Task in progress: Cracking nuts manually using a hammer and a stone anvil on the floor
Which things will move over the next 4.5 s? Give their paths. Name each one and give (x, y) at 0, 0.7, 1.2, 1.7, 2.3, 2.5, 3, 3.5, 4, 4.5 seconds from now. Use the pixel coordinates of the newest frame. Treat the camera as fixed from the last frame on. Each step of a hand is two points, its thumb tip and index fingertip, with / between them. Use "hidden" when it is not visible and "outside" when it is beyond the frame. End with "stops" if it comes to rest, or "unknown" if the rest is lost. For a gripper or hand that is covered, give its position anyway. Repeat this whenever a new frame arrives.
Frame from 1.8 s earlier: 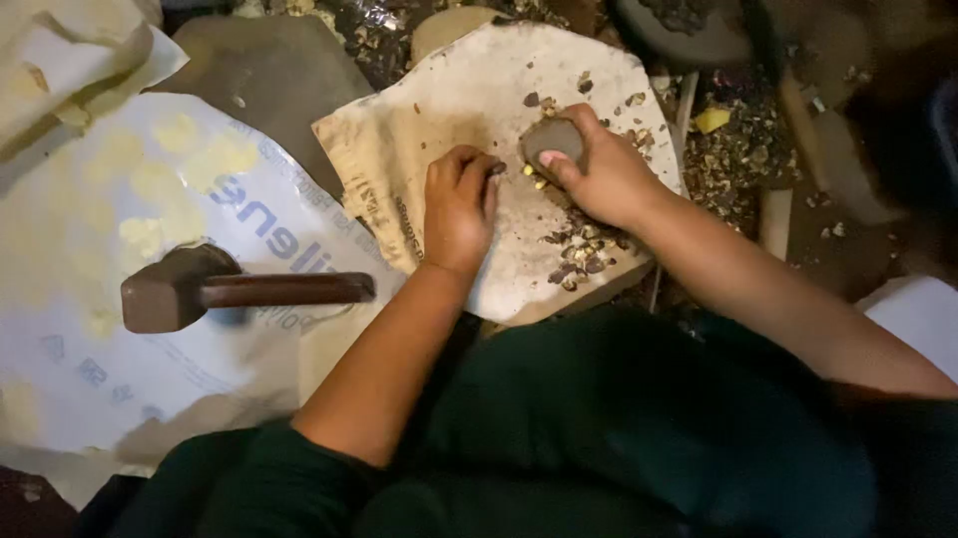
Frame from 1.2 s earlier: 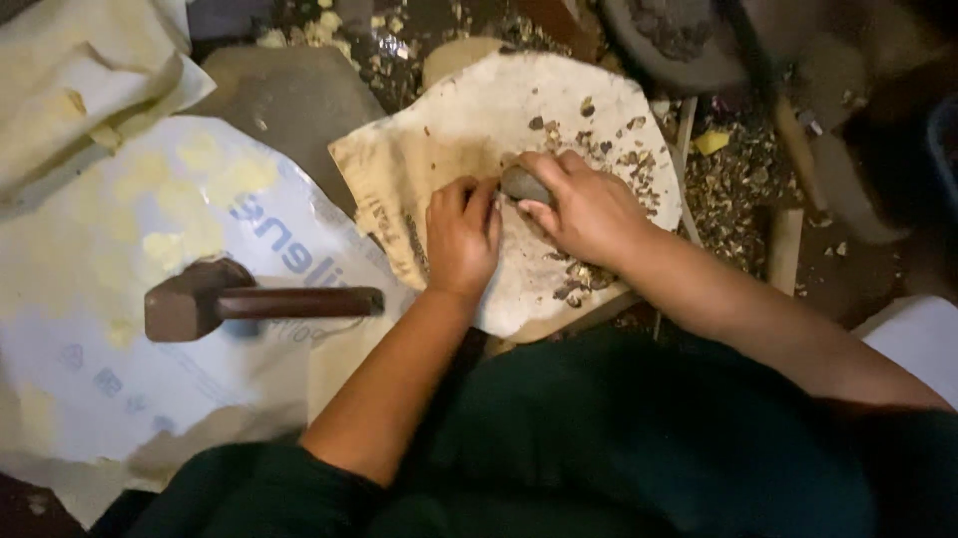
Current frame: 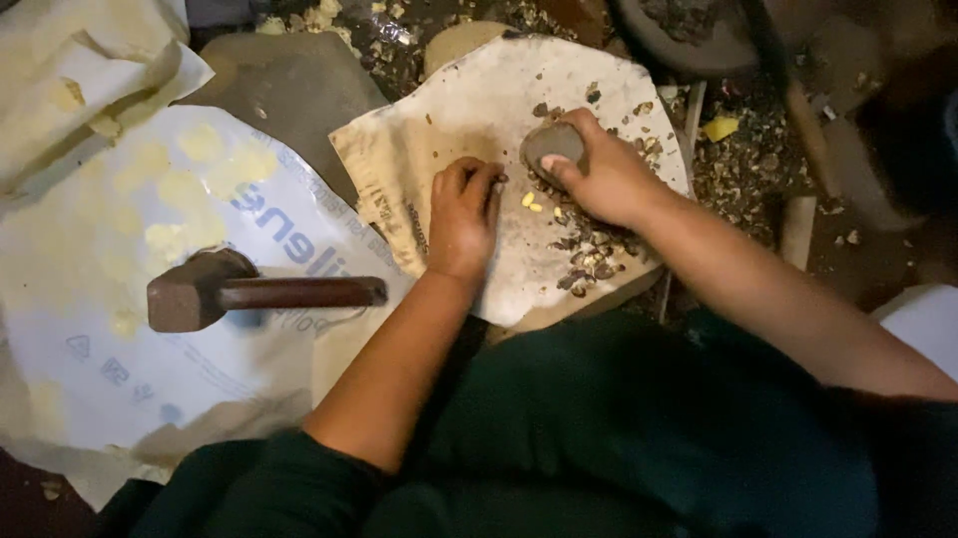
round grey stone: (552, 148) (525, 172) (532, 177) (528, 165) (532, 177) (509, 178) (519, 174) (515, 155) (540, 158) (607, 142)
left hand: (501, 189)/(504, 170) (502, 201)/(495, 166) (499, 189)/(496, 178) (490, 193)/(498, 172) (506, 191)/(490, 177) (481, 208)/(475, 176) (486, 187)/(479, 156) (529, 219)/(480, 166) (523, 220)/(477, 165) (492, 198)/(484, 174)
right hand: (551, 167)/(559, 131) (530, 192)/(520, 147) (541, 207)/(533, 161) (534, 188)/(525, 141) (547, 203)/(541, 162) (517, 203)/(501, 158) (532, 204)/(523, 163) (519, 183)/(513, 137) (549, 190)/(540, 145) (552, 204)/(552, 203)

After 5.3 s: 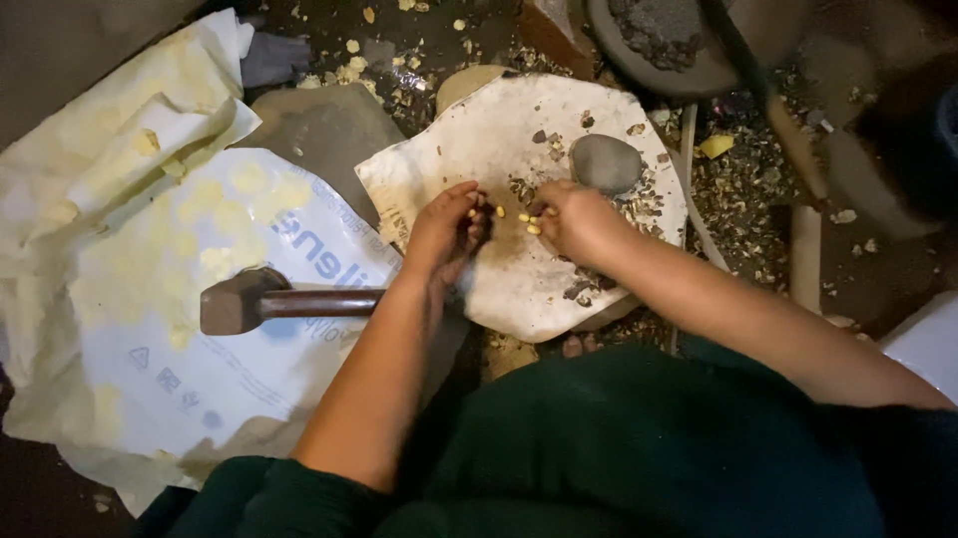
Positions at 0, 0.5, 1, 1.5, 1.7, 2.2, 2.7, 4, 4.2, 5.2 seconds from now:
hammer with brown handle: (268, 303) (268, 303) (268, 303) (268, 303) (268, 303) (268, 303) (258, 275) (305, 231) (230, 209) (237, 243)
handful of yellow kernels: (528, 223) (574, 200) (570, 236) (510, 236) (518, 228) (262, 178) hidden (180, 303) (163, 311) (163, 311)
left hand: (476, 194)/(476, 183) (499, 216)/(506, 207) (522, 230)/(530, 217) (509, 199)/(524, 213) (506, 192)/(526, 194) (242, 125)/(280, 145) (171, 270)/(160, 262) (190, 289)/(170, 295) (262, 269)/(242, 266) (199, 294)/(183, 299)
right hand: (546, 226)/(538, 214) (569, 225)/(566, 214) (570, 259)/(568, 245) (579, 252)/(578, 252) (575, 258)/(568, 237) (468, 224)/(451, 185) (276, 300)/(289, 264) (317, 260)/(340, 233) (256, 251)/(288, 221) (262, 275)/(285, 240)

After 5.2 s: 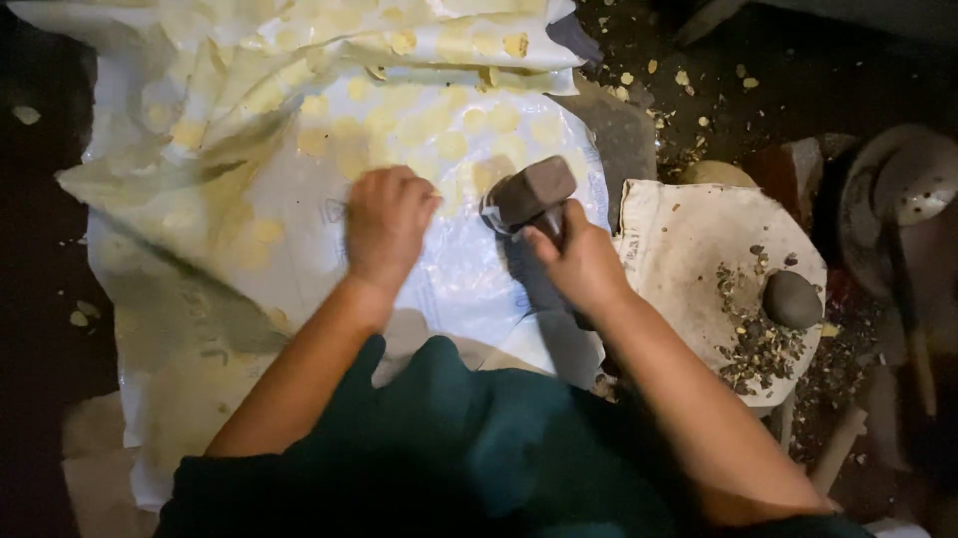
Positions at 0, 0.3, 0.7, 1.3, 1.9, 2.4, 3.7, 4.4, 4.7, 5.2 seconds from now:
hammer with brown handle: (536, 199) (577, 187) (518, 166) (576, 162) (496, 206) (486, 211) (472, 180) (447, 192) (440, 219) (394, 196)
left hand: (440, 198)/(432, 194) (477, 211)/(475, 204) (414, 186)/(417, 169) (462, 215)/(459, 182) (401, 190)/(400, 174) (418, 223)/(419, 219) (413, 241)/(401, 220) (377, 229)/(364, 204) (361, 228)/(368, 211) (334, 214)/(318, 180)
right hand: (526, 236)/(556, 223) (555, 234)/(563, 204) (512, 217)/(545, 198) (557, 221)/(586, 192) (496, 238)/(526, 223) (487, 245)/(515, 224) (471, 235)/(505, 212) (451, 239)/(485, 213) (450, 255)/(477, 232) (412, 232)/(435, 207)

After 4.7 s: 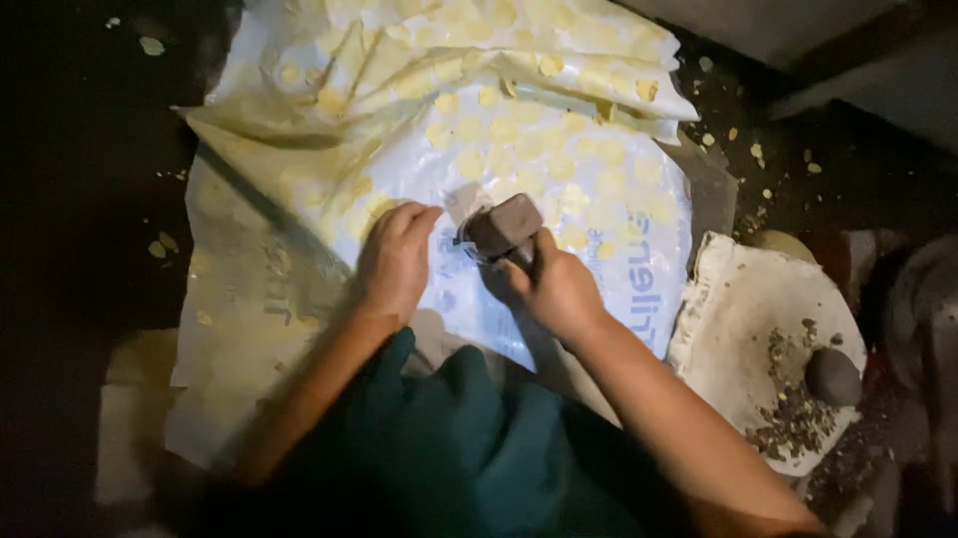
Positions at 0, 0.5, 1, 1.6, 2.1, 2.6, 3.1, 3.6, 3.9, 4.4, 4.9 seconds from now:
hammer with brown handle: (506, 233) (470, 202) (473, 186) (587, 325) (610, 257) (691, 279) stops
long-handled slotted ladle: (935, 363) (935, 363) (935, 363) (935, 363) (935, 363) (938, 422) outside outside outside outside outside
scoop of dark roasted nuts: hidden hidden hidden hidden hidden (896, 363) (896, 363) (896, 363) (896, 363) (896, 363) (930, 355)
left hand: (433, 224)/(443, 210) (414, 206)/(410, 171) (411, 205)/(420, 181) (553, 225)/(560, 162) (556, 194)/(549, 118) (716, 319)/(807, 269) (752, 394)/(771, 346) (740, 420)/(759, 377) (749, 424)/(762, 381) (746, 420)/(757, 380) (744, 422)/(764, 385)
right hand: (506, 269)/(535, 253) (477, 239)/(502, 221) (477, 225)/(503, 207) (568, 355)/(592, 360) (586, 290)/(608, 277) (854, 453)/(893, 469) (911, 507)/(931, 484) (918, 480)/(904, 471) (922, 513)/(950, 488) (935, 520)/(922, 496) (920, 481)/(906, 462)

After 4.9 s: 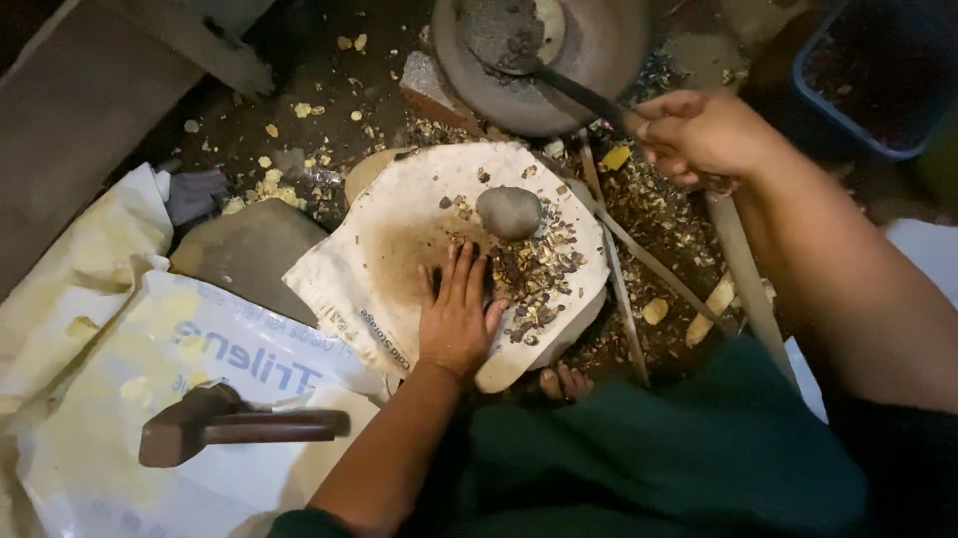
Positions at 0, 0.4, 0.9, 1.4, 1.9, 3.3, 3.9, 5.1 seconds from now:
long-handled slotted ladle: (576, 93) (591, 86) (587, 88) (615, 114) (572, 99) (571, 118) (586, 109) (578, 107)
scoop of dark roasted nuts: (504, 30) (523, 21) (517, 25) (538, 67) (501, 29) (502, 60) (513, 47) (519, 51)
right hand: (641, 130)/(626, 123) (645, 132)/(646, 126) (658, 139)/(655, 115) (697, 155)/(694, 133) (635, 144)/(633, 122) (641, 156)/(642, 153) (665, 151)/(647, 134) (667, 155)/(650, 140)

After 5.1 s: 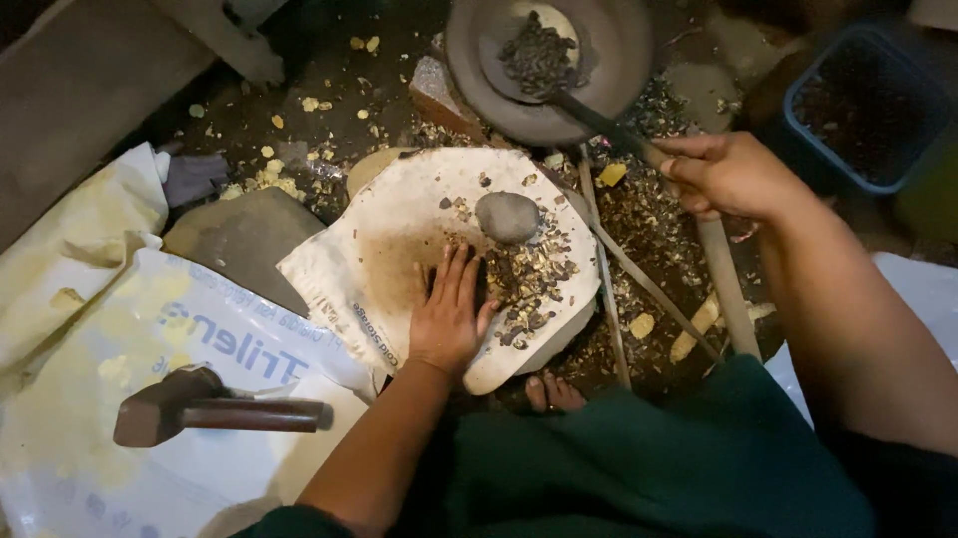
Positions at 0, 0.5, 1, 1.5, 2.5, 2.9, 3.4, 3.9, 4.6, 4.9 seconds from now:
round grey stone: (506, 217) (506, 217) (506, 217) (506, 217) (506, 217) (506, 217) (475, 223) (521, 247) (538, 238) (496, 254)
long-handled slotted ladle: (590, 117) (594, 139) (622, 119) (595, 125) (621, 131) stops
stained white cloth bag: (445, 262) (445, 262) (445, 262) (445, 262) (445, 262) (445, 262) (445, 262) (447, 286) (462, 286) (458, 288)
handful of dark nuts: hidden hidden hidden hidden (533, 53) (532, 62) (432, 274) (464, 288) stops
scoop of dark roasted nuts: (537, 57) (549, 70) (572, 52) (538, 61) (514, 87) stops
left hand: (498, 300)/(471, 255) (501, 300)/(478, 255) (503, 299)/(476, 255) (502, 299)/(476, 256) (548, 369)/(540, 309) (475, 286)/(447, 243) (421, 250)/(443, 250) (379, 256)/(361, 235) (350, 255)/(355, 240) (358, 260)/(364, 250)
right hand: (672, 169)/(656, 154) (670, 183)/(650, 165) (683, 173)/(671, 158) (670, 183)/(649, 164) (523, 49)/(565, 29) (532, 74)/(538, 55) (481, 244)/(474, 215) (536, 275)/(516, 226) (543, 266)/(544, 218) (507, 271)/(506, 233)

